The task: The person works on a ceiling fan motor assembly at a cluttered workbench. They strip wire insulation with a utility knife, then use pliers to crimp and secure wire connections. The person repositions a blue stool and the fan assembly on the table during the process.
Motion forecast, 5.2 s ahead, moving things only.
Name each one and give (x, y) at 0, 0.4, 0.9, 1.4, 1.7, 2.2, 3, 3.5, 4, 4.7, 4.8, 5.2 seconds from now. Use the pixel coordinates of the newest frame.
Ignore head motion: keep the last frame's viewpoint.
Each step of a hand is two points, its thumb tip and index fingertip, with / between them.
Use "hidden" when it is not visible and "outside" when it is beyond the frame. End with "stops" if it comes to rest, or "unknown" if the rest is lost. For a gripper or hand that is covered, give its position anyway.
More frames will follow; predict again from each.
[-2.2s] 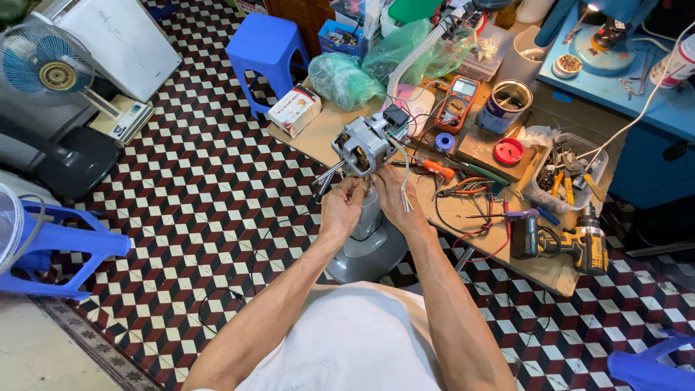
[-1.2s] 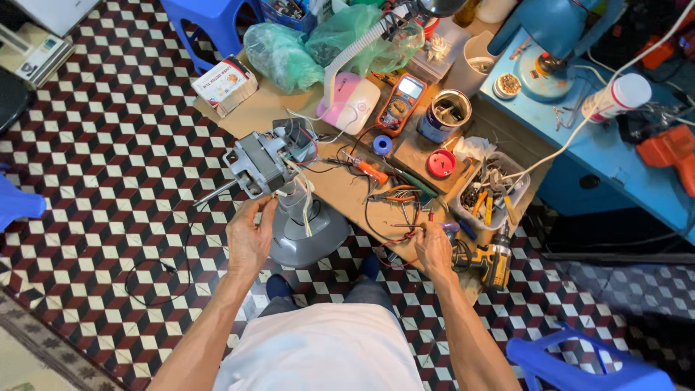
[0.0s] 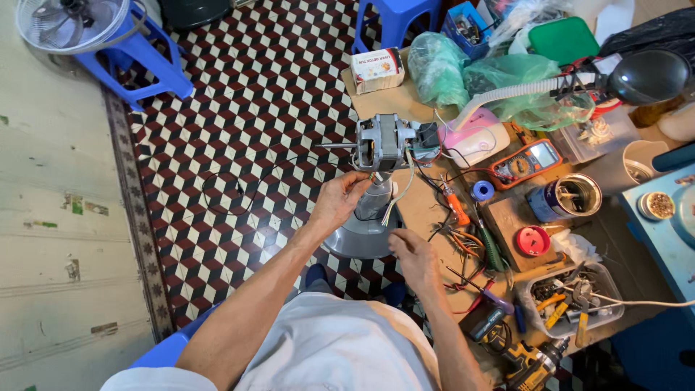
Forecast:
green utility knife: (489, 245) (489, 245) (489, 245) (480, 228) (463, 262) (348, 237) (350, 214) (347, 209) (350, 215) (351, 217) stops
right hand: (393, 239)/(391, 234) (377, 227)/(372, 225) (481, 263)/(491, 257) (475, 246)/(491, 245) (452, 279)/(454, 264) (375, 223)/(371, 207) (376, 195)/(377, 179) (373, 189)/(376, 176) (374, 189)/(377, 177) (369, 191)/(382, 178) (369, 192)/(383, 179) (376, 199)/(385, 184)

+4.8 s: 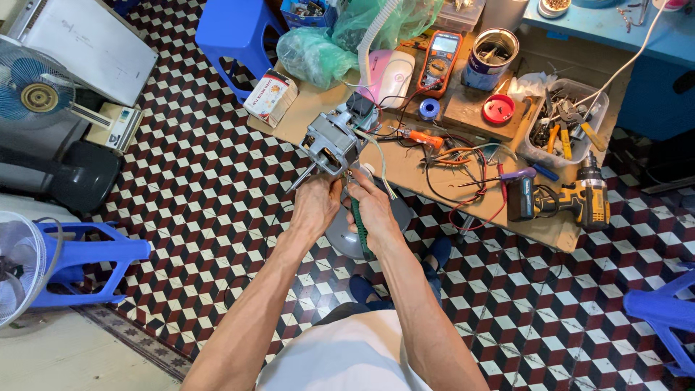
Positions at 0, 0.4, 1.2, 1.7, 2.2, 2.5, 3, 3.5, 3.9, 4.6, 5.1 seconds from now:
grey pedestal fan with exposed motor: (352, 182) (355, 188) (365, 188) (366, 189) (359, 187) (360, 187) (358, 182) stops
green utility knife: (357, 217) (363, 219) (394, 217) (388, 223) (420, 268) (432, 229) (471, 150) (476, 138) stops
left hand: (336, 184)/(336, 185) (347, 184)/(345, 187) (359, 180)/(359, 179) (360, 178)/(360, 176) (350, 174)/(347, 177) (350, 175)/(347, 179) (352, 190)/(349, 189) (357, 200)/(368, 202) (334, 258)/(354, 257) (253, 218)/(282, 224) (245, 131)/(268, 142)
right hand: (352, 187)/(352, 169) (361, 188)/(357, 171) (379, 181)/(372, 174) (381, 186)/(372, 177) (414, 237)/(409, 228) (424, 198)/(418, 193) (439, 167)/(439, 155) (408, 186)/(402, 167) (364, 180)/(362, 168) (360, 199)/(374, 191) (295, 186)/(309, 191)

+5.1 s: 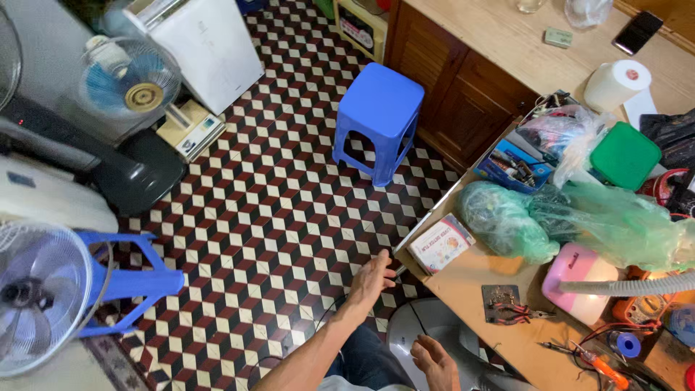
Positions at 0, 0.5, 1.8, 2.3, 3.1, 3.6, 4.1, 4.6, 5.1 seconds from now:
grey pedestal fan with exposed motor: (489, 375) (489, 375) (489, 375) (489, 375) (505, 387) (494, 378) (464, 389) outside (486, 304)
blue plastic stool: (378, 117) (378, 117) (376, 204) (377, 194) stops
left hand: (383, 251)/(391, 259) (361, 145)/(353, 162) (359, 242)/(351, 253) (356, 287)/(346, 292) (370, 345)/(364, 338) outside (400, 387)/outside (377, 314)/(395, 314) (453, 240)/(445, 244)
right hand: (414, 332)/(417, 330) (394, 275)/(391, 279) outside outside outside outside/(525, 388) (524, 358)/(499, 334) outside outside

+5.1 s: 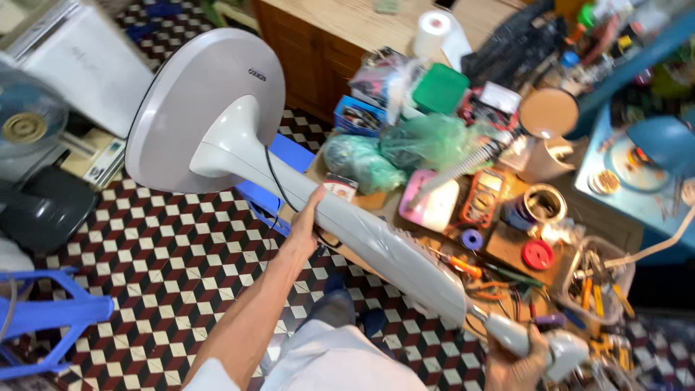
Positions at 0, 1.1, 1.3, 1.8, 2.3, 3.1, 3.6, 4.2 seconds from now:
grey pedestal fan with exposed motor: (364, 239) (365, 237) (364, 235) (377, 226) (373, 229) (360, 222) (357, 219) (369, 209)
round red lid: (536, 254) (536, 254) (536, 254) (536, 254) (527, 263) (626, 219) (651, 206) (651, 206)
open blue tin can: (534, 207) (534, 207) (534, 207) (534, 207) (534, 207) (534, 207) (532, 202) (496, 223)
left hand: (320, 189)/(325, 198) (322, 208)/(318, 233) (319, 212)/(309, 232) (475, 261)/(467, 257) (493, 284)/(524, 257) (597, 244)/(616, 205) (542, 220)/(557, 205) (490, 205)/(491, 199)
right hand: (537, 326)/(534, 322) (505, 307)/(498, 308) (498, 297)/(493, 301) (487, 282)/(479, 286) (469, 298)/(465, 303) (454, 298)/(444, 302) (457, 293)/(450, 296) (470, 284)/(461, 288)

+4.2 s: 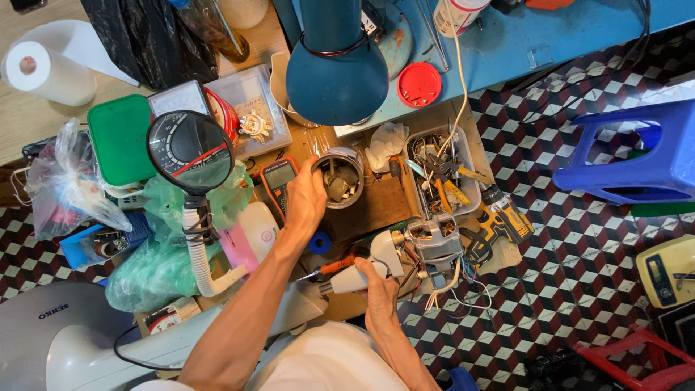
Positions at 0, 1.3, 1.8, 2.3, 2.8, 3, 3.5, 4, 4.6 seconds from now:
grey pedestal fan with exposed motor: (201, 335) (216, 305) (207, 305) (214, 300) (223, 301) (221, 302) stops
left hand: (316, 173)/(315, 159) (368, 186)/(377, 204) (335, 229)/(329, 217) (350, 243)/(340, 222) (382, 202)/(372, 198) (374, 199)/(369, 197) (371, 197)/(367, 192) (376, 200)/(371, 195) (383, 204)/(363, 189)
right hand: (361, 262)/(362, 260) (357, 224)/(352, 227) (352, 227)/(350, 228) (476, 290)/(471, 275) (418, 239)/(412, 217) (401, 210)/(399, 200) (379, 199)/(374, 187) (381, 199)/(380, 190) (388, 202)/(389, 196)

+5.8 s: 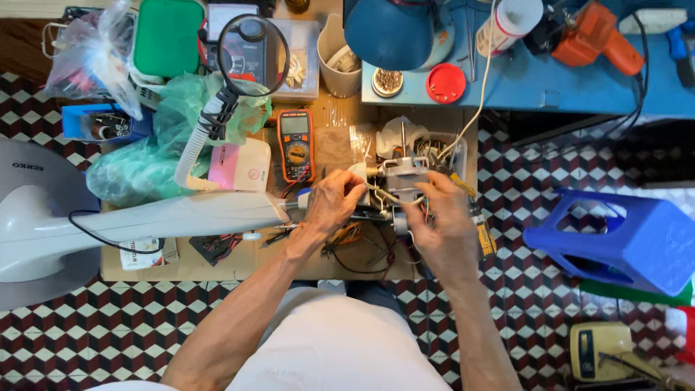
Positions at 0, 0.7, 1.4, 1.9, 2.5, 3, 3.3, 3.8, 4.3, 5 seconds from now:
green utility knife: hidden hidden hidden (372, 239) (378, 222) (376, 216) (376, 220) (365, 246) (366, 239) (360, 238)
left hand: (363, 186)/(358, 186) (365, 183)/(361, 181) (363, 185)/(359, 184) (367, 182)/(363, 181) (367, 181)/(364, 179) (367, 183)/(362, 182) (365, 178)/(363, 177) (340, 234)/(331, 235) (385, 183)/(384, 172) (371, 193)/(378, 184)
right hand: (411, 210)/(423, 189) (341, 263)/(344, 250) (365, 241)/(370, 234) (360, 254)/(370, 252) (367, 230)/(385, 219) (365, 230)/(385, 218) (365, 234)/(384, 222) (366, 260)/(373, 244) (381, 255)/(387, 247) (339, 260)/(334, 245)

